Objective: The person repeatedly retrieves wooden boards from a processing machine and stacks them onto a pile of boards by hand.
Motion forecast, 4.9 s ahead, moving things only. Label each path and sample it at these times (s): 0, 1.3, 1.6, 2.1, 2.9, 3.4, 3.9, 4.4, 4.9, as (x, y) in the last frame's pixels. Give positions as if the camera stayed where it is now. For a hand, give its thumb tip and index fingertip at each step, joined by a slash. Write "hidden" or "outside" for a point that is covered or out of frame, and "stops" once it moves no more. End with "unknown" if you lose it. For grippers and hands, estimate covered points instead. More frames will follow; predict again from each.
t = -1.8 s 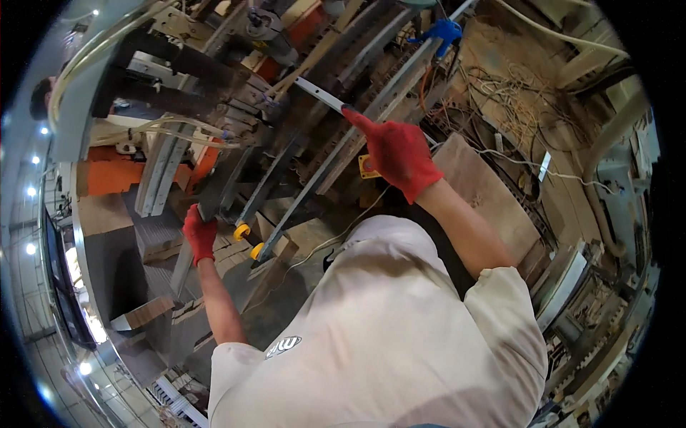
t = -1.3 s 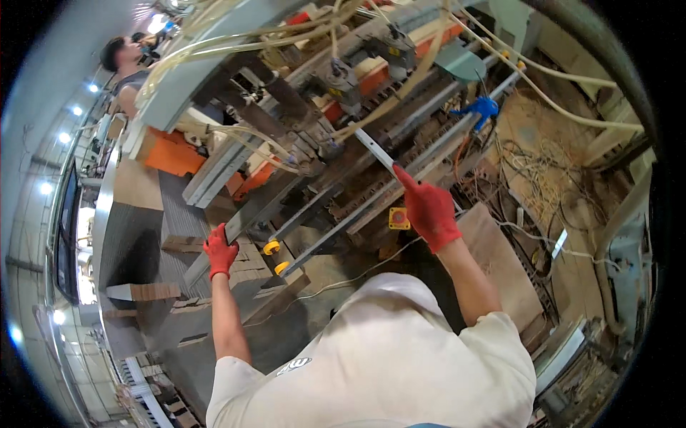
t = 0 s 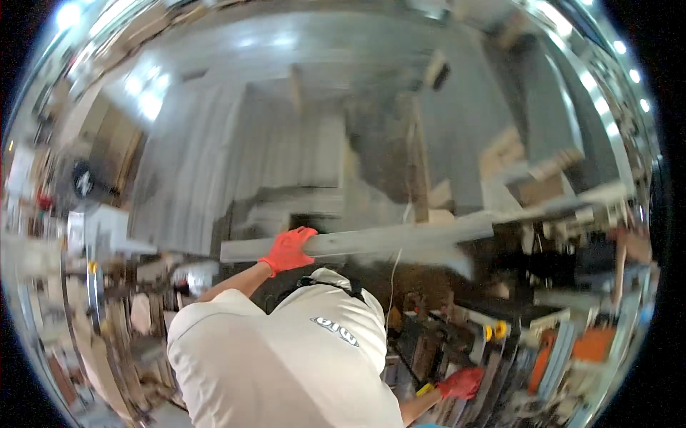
short white push stick: hidden outside outside outside outside outside outside outside (478, 427)
long gray wooden board: hidden (550, 89) (550, 89) (539, 84) (524, 187) (478, 313) (498, 295) (514, 273) (517, 268)
left hand: (314, 260)/(316, 234) (376, 238)/(374, 220) (548, 162)/(544, 136) (562, 134)/(555, 113) (553, 215)/(556, 219) (505, 266)/(525, 268) (510, 272)/(524, 274) (520, 271)/(534, 271) (520, 271)/(534, 271)
right hand: (474, 379)/(484, 374) (487, 363)/(482, 367) (479, 362)/(472, 366) (476, 357)/(469, 363) (477, 362)/(475, 365) outside outside (441, 426)/outside (448, 426)/(469, 426)

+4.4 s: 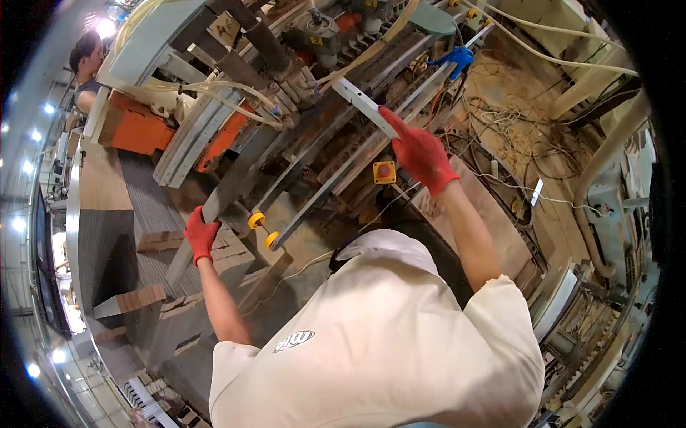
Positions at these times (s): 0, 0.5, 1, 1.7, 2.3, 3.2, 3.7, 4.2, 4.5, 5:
short white push stick: (367, 107) (357, 103) (356, 101) (352, 102) (354, 101) (394, 93) (394, 105) stops
long gray wooden board: (230, 187) (226, 188) (225, 187) (226, 186) (225, 185) (228, 188) (224, 201) (268, 250) (281, 239) (301, 297)
left hand: (216, 222)/(203, 208) (216, 221)/(203, 208) (215, 222)/(202, 206) (215, 221)/(202, 208) (214, 219)/(201, 206) (218, 219)/(206, 202) (223, 223)/(210, 204) (264, 294)/(242, 278) (280, 324)/(258, 314) (301, 361)/(277, 350)
right hand: (400, 144)/(386, 108) (394, 133)/(369, 104) (390, 134)/(366, 103) (391, 134)/(365, 103) (391, 134)/(365, 103) (399, 108)/(401, 89) (338, 342)/(318, 332) outside (241, 363)/(194, 360) outside

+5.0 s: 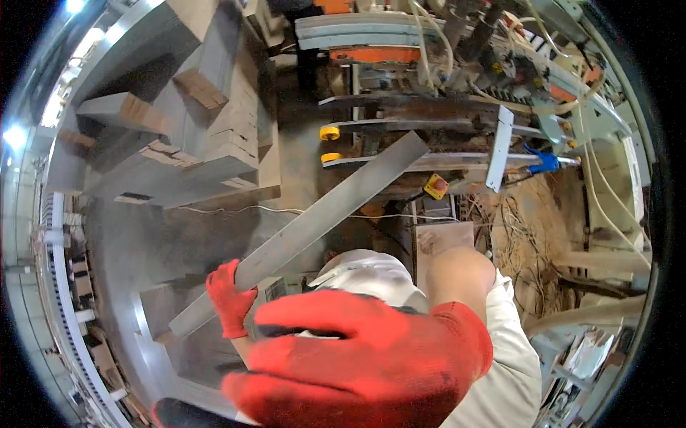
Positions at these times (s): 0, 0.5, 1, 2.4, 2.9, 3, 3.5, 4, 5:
long gray wooden board: (305, 228) (273, 273) (232, 339) (227, 378) (216, 403) (216, 403) hidden hidden hidden
left hand: (251, 287)/(239, 262) (244, 323)/(231, 318) (277, 347)/(254, 352) (307, 329)/(302, 333) (303, 315)/(299, 313) (284, 307)/(281, 306) outside (421, 386)/(439, 350) (70, 104)/(80, 78)
right hand: (231, 410)/outside (298, 419)/(271, 422) (260, 276)/(230, 262) (400, 68)/(400, 57) (417, 49)/(399, 47) (395, 79)/(391, 67) (370, 126)/(367, 108) (356, 134)/(358, 115) (373, 138)/(374, 122)

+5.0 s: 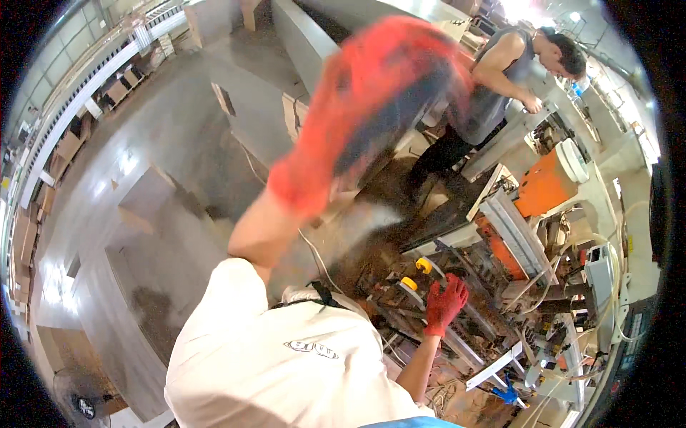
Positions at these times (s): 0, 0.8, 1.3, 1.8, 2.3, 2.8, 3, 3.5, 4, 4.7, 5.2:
short white push stick: (494, 366) (494, 366) (494, 366) (496, 359) (495, 356) (498, 339) (497, 340) (496, 337) (500, 338) stops
long gray wooden board: (309, 30) (307, 63) (307, 91) (416, 248) (432, 211) (433, 205) (430, 204) (432, 204) (428, 191) stops
left hand: (429, 76)/(441, 60) (332, 102)/(325, 93) (328, 147)/(330, 132) (382, 212)/(403, 202) (408, 201)/(422, 189) (409, 194)/(424, 180) (407, 193)/(422, 179) stops
right hand: (438, 285)/(450, 276) (438, 290)/(449, 281) (459, 314)/(476, 314) (473, 367)/(470, 364) (460, 374)/(484, 370) (472, 358)/(494, 343) (471, 358)/(494, 342) (473, 353)/(483, 347) (480, 349)/(482, 345) stops

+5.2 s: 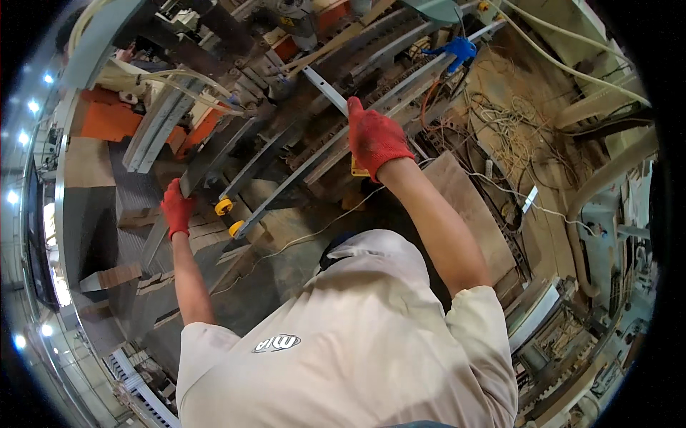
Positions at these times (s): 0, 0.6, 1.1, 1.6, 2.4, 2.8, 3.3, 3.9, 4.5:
short white push stick: (327, 91) (329, 93) (341, 90) (372, 77) hidden hidden (375, 86) stops
long gray wooden board: (198, 171) (197, 173) (195, 179) (231, 229) (321, 387) (324, 404) hidden hidden hidden
long gray wooden board: hidden hidden hidden hidden (101, 277) (101, 277) (101, 277) (97, 278) (141, 283)
left hand: (191, 195)/(179, 181) (191, 198)/(175, 181) (187, 212)/(174, 193) (219, 286)/(201, 276) (358, 369)/(362, 382) (348, 388)/(355, 397) (286, 347)/(285, 356) (101, 260)/(100, 279) (140, 291)/(135, 285)
right hand: (352, 113)/(360, 113) (356, 115)/(358, 99) (367, 122)/(373, 101) (375, 110)/(385, 87) (304, 116)/(300, 101) (299, 107)/(296, 94) (295, 129)/(303, 126) (302, 162)/(306, 154) (295, 167)/(296, 159)

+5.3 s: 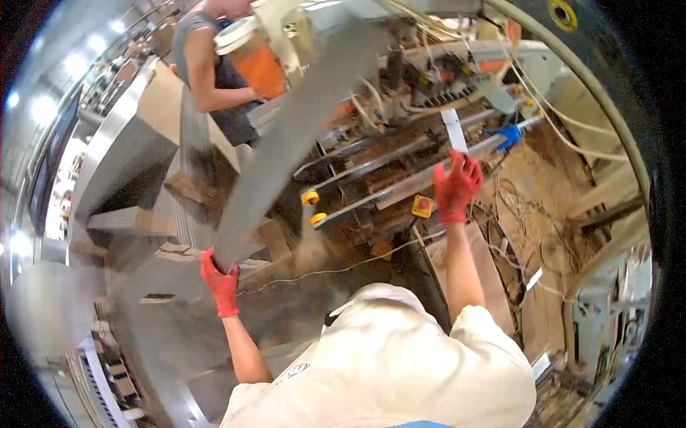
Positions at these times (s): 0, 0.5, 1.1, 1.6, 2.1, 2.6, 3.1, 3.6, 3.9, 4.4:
short white push stick: (457, 137) (464, 152) (433, 143) (427, 140) (426, 133) (425, 137) (427, 140) stops
long gray wooden board: (257, 187) (300, 187) (270, 171) stops
left hand: (233, 266)/(213, 251) (260, 224)/(253, 202) (252, 195)/(247, 180) (248, 192)/(243, 174) (247, 194)/(243, 177) (249, 194)/(243, 174) stops
right hand: (441, 167)/(454, 153) (465, 177)/(464, 170) (448, 179)/(447, 152) (444, 175)/(433, 148) (441, 175)/(430, 148) (439, 183)/(434, 143) (448, 179)/(436, 143) (448, 179)/(436, 143) (442, 174)/(435, 144) (441, 176)/(437, 142)

